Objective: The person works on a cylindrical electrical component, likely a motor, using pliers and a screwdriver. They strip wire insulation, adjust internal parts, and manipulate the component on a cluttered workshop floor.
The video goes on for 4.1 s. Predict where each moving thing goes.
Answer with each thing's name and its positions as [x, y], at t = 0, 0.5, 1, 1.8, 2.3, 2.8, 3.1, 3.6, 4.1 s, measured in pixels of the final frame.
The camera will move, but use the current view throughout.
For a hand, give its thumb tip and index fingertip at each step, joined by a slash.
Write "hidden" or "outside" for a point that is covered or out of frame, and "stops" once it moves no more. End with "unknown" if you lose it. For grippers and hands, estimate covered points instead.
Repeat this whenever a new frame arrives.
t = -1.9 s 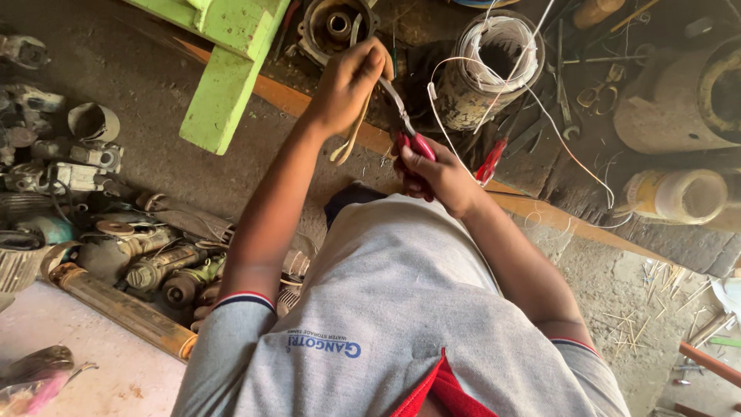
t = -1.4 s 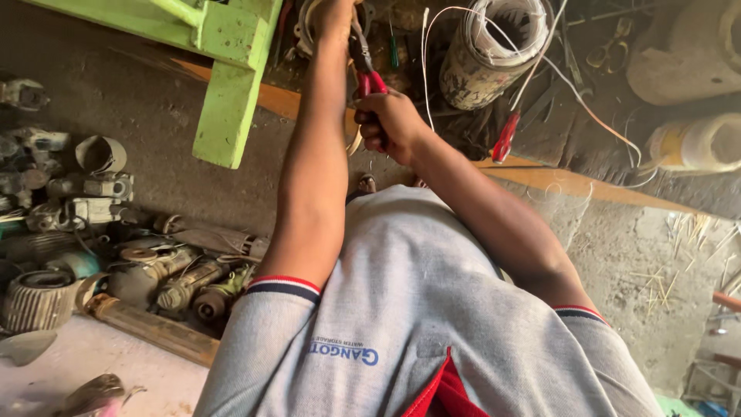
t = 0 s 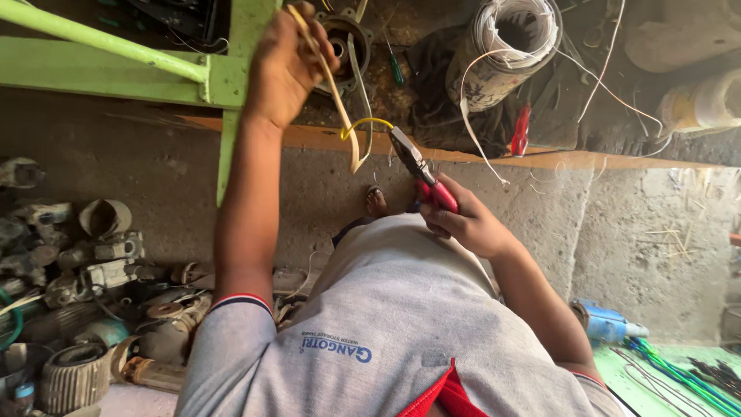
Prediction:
red-handled pliers: [426, 177] [429, 149] [411, 165] [409, 168] [399, 191] [420, 165] [407, 164] [404, 169] [406, 180]
grey sheathed cable with coloured inner wires: [353, 151] [362, 129] [362, 125] [362, 140] [350, 161] [345, 156] [358, 133] [362, 135] [362, 139]
left hand: [273, 13]/[305, 19] [375, 104]/[376, 103] [386, 127]/[376, 120] [359, 116]/[386, 106] [298, 65]/[325, 76] [353, 107]/[360, 109] [378, 133]/[374, 123] [383, 136]/[376, 130] [384, 140]/[374, 142]
right hand: [425, 212]/[424, 195] [436, 181]/[440, 145] [421, 181]/[422, 152] [421, 199]/[417, 180] [413, 214]/[412, 178] [432, 193]/[438, 152] [420, 184]/[427, 136] [420, 194]/[427, 148] [418, 199]/[418, 168]

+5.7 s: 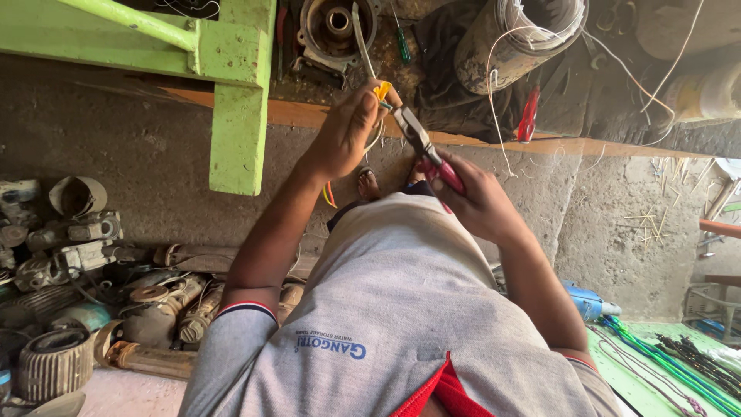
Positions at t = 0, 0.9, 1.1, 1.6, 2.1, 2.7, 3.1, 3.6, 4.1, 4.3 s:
red-handled pliers: [430, 153] [444, 178] [442, 179] [438, 109] [387, 44] stops
grey sheathed cable with coloured inner wires: [370, 118] [363, 133] [368, 145] [360, 140] [390, 126] [428, 132] [397, 144] [398, 137] [345, 104] [338, 108]
bare metal wire cutters: hidden hidden hidden hidden hidden hidden hidden [590, 98] [435, 139] [384, 142]
right hand: [431, 181]/[429, 152] [453, 198]/[451, 160] [454, 200]/[451, 162] [433, 111]/[435, 107] [548, 89]/[551, 87] [562, 64]/[575, 46] [566, 53]/[577, 37] [590, 114]/[579, 110] [474, 167]/[430, 157] [400, 165]/[378, 154]

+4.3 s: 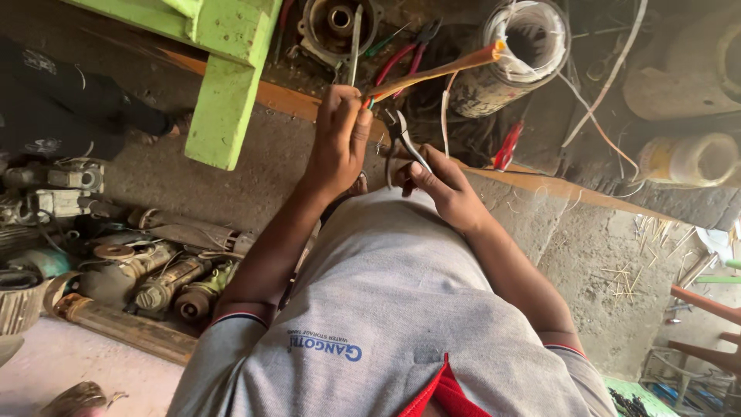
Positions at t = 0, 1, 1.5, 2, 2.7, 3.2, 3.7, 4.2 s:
grey sheathed cable with coloured inner wires: [362, 101] [347, 108] [343, 114] [354, 103] [356, 106] [349, 107] [344, 110] [345, 89]
bare metal wire cutters: [401, 141] [391, 132] [399, 123] [387, 126] [390, 130] [407, 123] [407, 119] [388, 131]
left hand: [368, 108]/[365, 107] [378, 125]/[369, 117] [371, 115]/[365, 116] [354, 105]/[360, 123] [353, 102]/[364, 122] [356, 114]/[356, 121] [322, 125]/[344, 105] [368, 111]/[370, 93]
right hand: [412, 165]/[392, 152] [384, 142]/[383, 134] [403, 128]/[414, 118] [393, 135]/[395, 110] [396, 137]/[403, 108] [378, 142]/[389, 129] [385, 131]/[393, 121] [376, 136]/[373, 137]

